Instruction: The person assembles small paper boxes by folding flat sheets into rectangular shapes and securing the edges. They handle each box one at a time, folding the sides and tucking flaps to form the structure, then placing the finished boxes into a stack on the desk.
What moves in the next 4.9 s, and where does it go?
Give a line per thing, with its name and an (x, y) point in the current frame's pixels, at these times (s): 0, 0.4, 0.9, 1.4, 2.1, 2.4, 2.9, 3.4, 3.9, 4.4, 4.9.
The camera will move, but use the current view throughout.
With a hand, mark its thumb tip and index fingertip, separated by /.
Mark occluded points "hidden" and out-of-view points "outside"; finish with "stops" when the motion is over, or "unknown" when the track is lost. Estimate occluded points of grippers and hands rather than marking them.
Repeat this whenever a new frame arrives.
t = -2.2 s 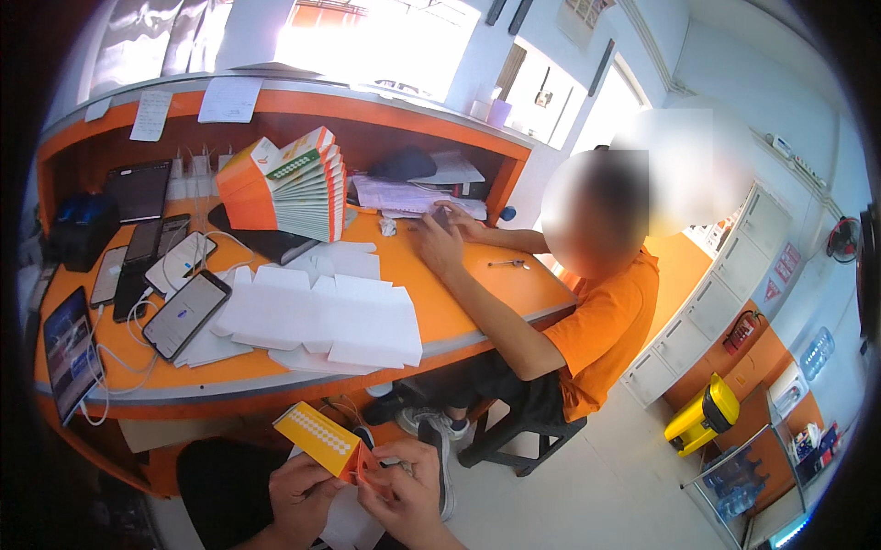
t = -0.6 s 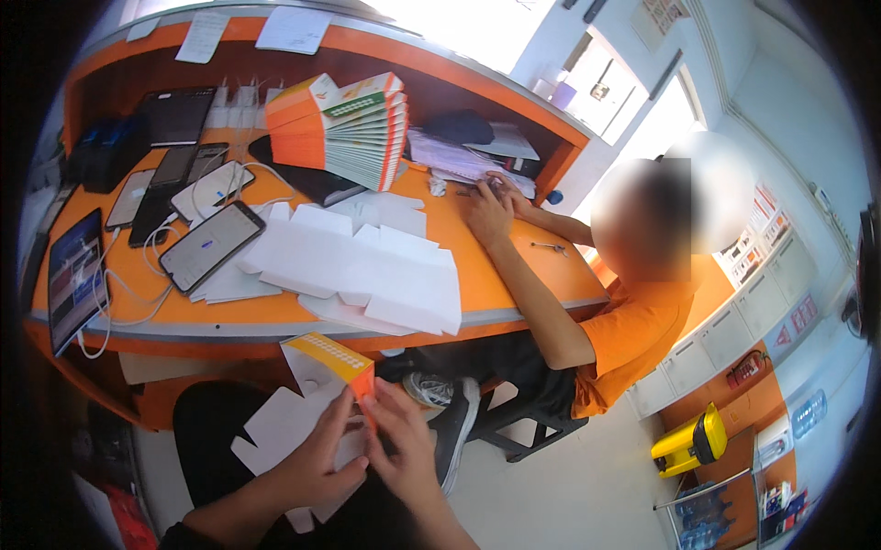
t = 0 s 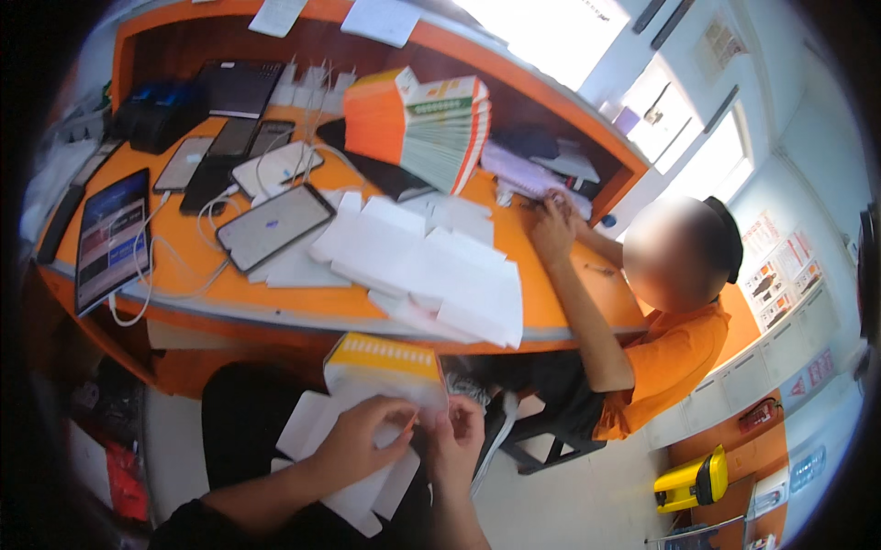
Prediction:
orange, yellow and white paper box: (374, 392) (375, 397) (382, 399) (379, 398) (455, 493) (489, 481) (467, 463) (451, 445) (458, 444) (468, 461) (422, 486)
left hand: (404, 441)/(409, 404) (418, 430)/(420, 404) (415, 435)/(416, 410) (414, 431)/(414, 411) outside (422, 534)/(437, 536) (405, 500)/(418, 502) (395, 495)/(410, 503) (398, 496)/(417, 499) (405, 507)/(417, 510) (416, 434)/(442, 412)
right hand: (435, 412)/(443, 397) (432, 420)/(446, 403) (424, 424)/(439, 413) (421, 432)/(429, 416) (561, 437)/(552, 413) (565, 446)/(565, 416) (518, 445)/(523, 419) (597, 407)/(614, 410) (613, 387)/(606, 388) (521, 465)/(508, 428) (461, 476)/(455, 442)

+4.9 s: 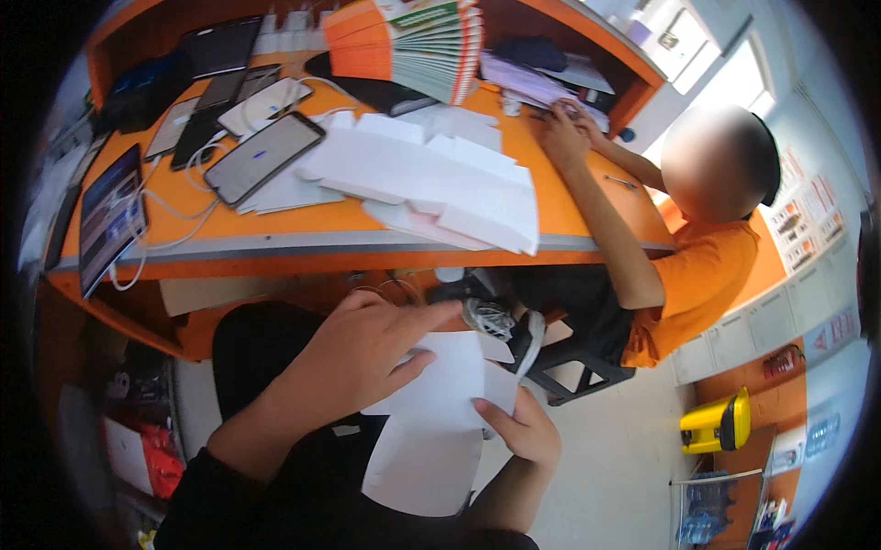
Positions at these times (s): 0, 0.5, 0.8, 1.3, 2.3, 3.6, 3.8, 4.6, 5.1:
orange, yellow and white paper box: (434, 419) (413, 422) (412, 420) (401, 427) (424, 408) (390, 358) (395, 356) (396, 369) (390, 369)
left hand: (421, 358)/(449, 330) (406, 362)/(436, 335) (410, 363)/(434, 332) (407, 369)/(430, 333) (412, 376)/(424, 354) (416, 362)/(419, 332) (416, 359)/(421, 327) (423, 380)/(428, 360) (422, 386)/(419, 361)
right hand: (478, 407)/(471, 367) (469, 409)/(459, 353) (465, 415)/(452, 361) (440, 371)/(447, 367) (430, 393)/(454, 332) (428, 368)/(456, 321) (441, 367)/(453, 340) (441, 367)/(449, 362) (430, 370)/(439, 372)

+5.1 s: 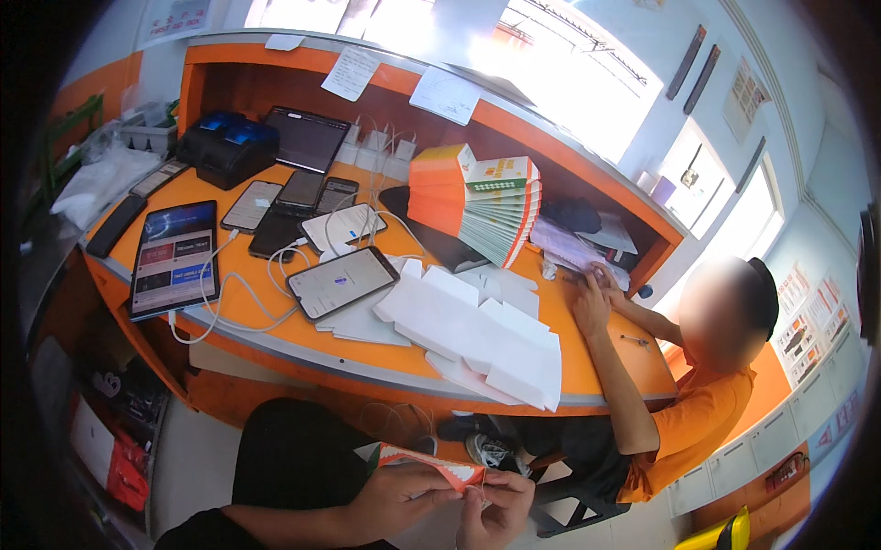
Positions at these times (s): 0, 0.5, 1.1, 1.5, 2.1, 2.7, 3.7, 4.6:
orange, yellow and white paper box: (434, 484) (425, 481) (426, 475) (424, 480) (426, 474) (470, 506) (454, 484) (488, 481)
left hand: (459, 499)/(458, 481) (450, 492)/(450, 478) (451, 492)/(452, 475) (447, 492)/(447, 477) (445, 490)/(449, 471) (432, 503)/(454, 494) (425, 463)/(431, 468) (429, 486)/(430, 454)
right hand: (465, 489)/(473, 491) (458, 487)/(470, 488) (461, 498)/(471, 495) (451, 496)/(463, 492) (447, 486)/(463, 475) (493, 488)/(530, 467) (443, 526)/(465, 509) (444, 510)/(449, 495)

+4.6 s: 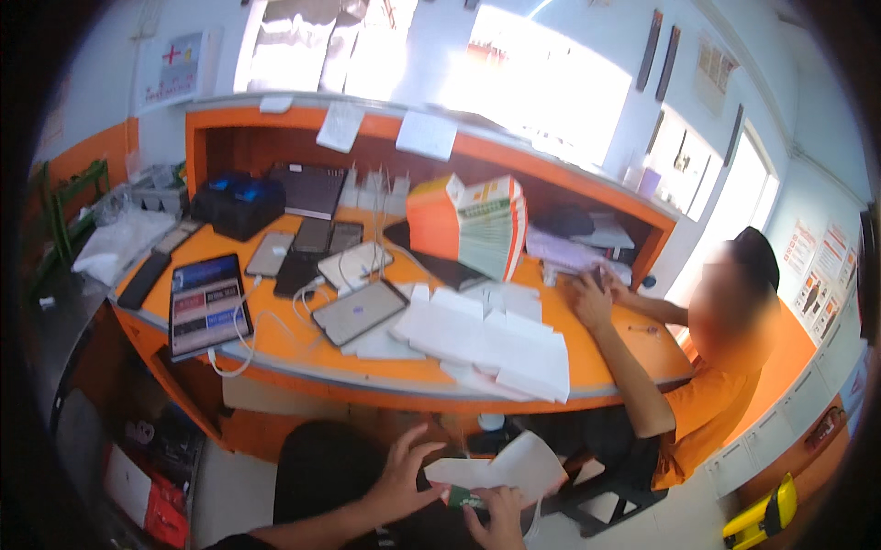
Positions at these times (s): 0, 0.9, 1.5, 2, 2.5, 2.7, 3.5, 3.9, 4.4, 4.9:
orange, yellow and white paper box: (502, 474) (478, 470) (478, 468) (480, 470) (477, 467) (478, 469) (482, 472) (482, 470) (482, 469) (479, 457)
left hand: (447, 485)/(443, 455) (436, 502)/(444, 500) (434, 505)/(447, 502) (433, 488)/(444, 492) (439, 503)/(446, 505) (440, 504)/(447, 506) (438, 509)/(444, 512) (436, 507)/(444, 510) (439, 504)/(449, 506) (465, 505)/(463, 506)
right hand: (466, 508)/(468, 493) (452, 515)/(453, 505) (452, 515)/(453, 504) (454, 517)/(451, 510) (454, 517)/(453, 511) (455, 518)/(455, 513) (451, 518)/(452, 510) (454, 518)/(456, 508) (455, 515)/(456, 508) (475, 506)/(478, 497)

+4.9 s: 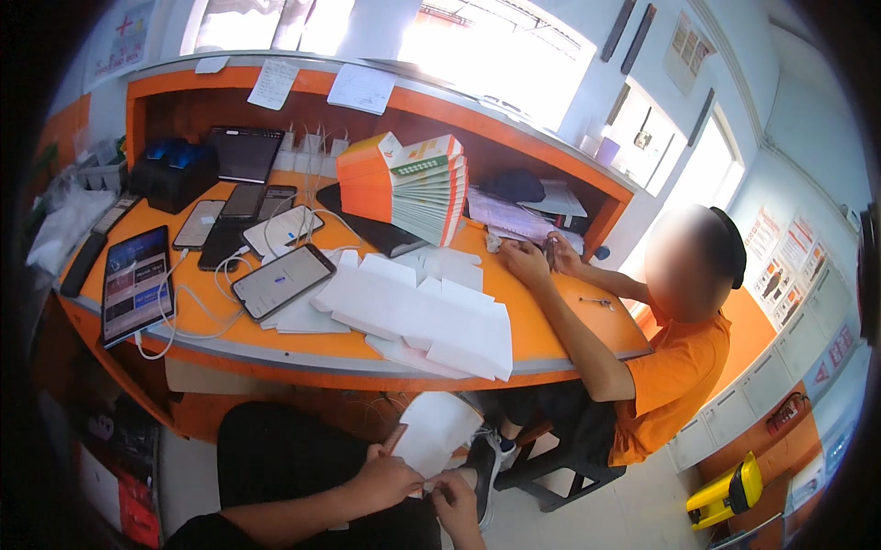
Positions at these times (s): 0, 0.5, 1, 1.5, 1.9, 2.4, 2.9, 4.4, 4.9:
orange, yellow and white paper box: (432, 437) (436, 433) (441, 434) (432, 433) (425, 430) (426, 431) (447, 448) (429, 498) (478, 458)
left hand: (418, 489)/(417, 490) (427, 489)/(425, 486) (430, 488)/(428, 490) (425, 488)/(424, 484) (423, 480)/(425, 476) (415, 475)/(423, 467) (419, 483)/(433, 449) (406, 496)/(423, 459) (428, 504)/(428, 438)
right hand: (429, 490)/(432, 480) (438, 484)/(450, 479) (439, 483)/(450, 470) (430, 479)/(436, 464) (434, 473)/(445, 463) (421, 476)/(423, 470) (461, 489)/(462, 478) (445, 525)/(445, 492) (469, 477)/(491, 450)

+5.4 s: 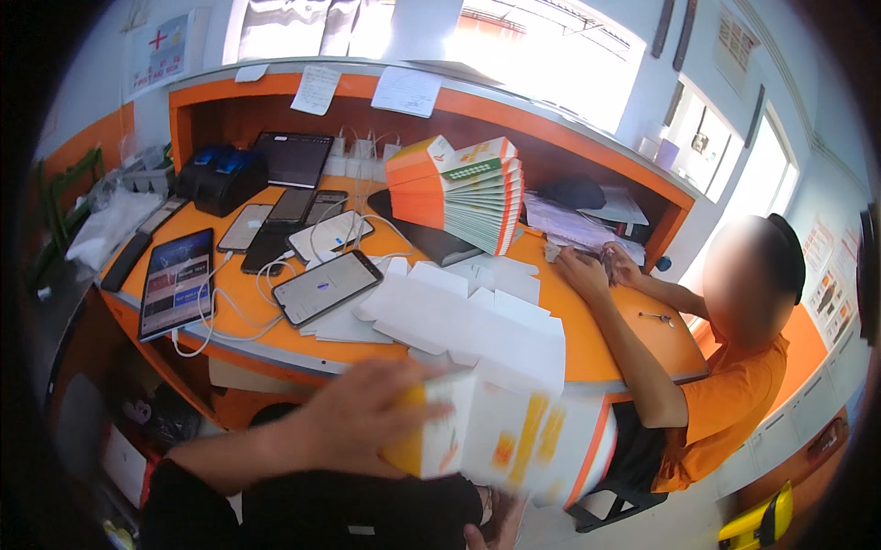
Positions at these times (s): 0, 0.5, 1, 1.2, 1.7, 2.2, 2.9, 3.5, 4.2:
orange, yellow and white paper box: (496, 433) (447, 137) (437, 129) (425, 144) (436, 149) (457, 137) (465, 185) (462, 155) (462, 155)
left hand: (415, 465)/(447, 402) (421, 167)/(437, 113) (401, 145)/(425, 100) (394, 163)/(413, 128) (395, 163)/(425, 138) (419, 147)/(447, 127) (454, 217)/(459, 197) (506, 360)/(551, 298) unknown
right hand: (449, 530)/(484, 492) (447, 492)/(468, 459) (462, 488)/(464, 463) (463, 488)/(462, 465) (463, 486)/(461, 466) (464, 487)/(462, 468) (464, 485)/(457, 467) (480, 489)/(475, 478) (541, 426)/(533, 421)

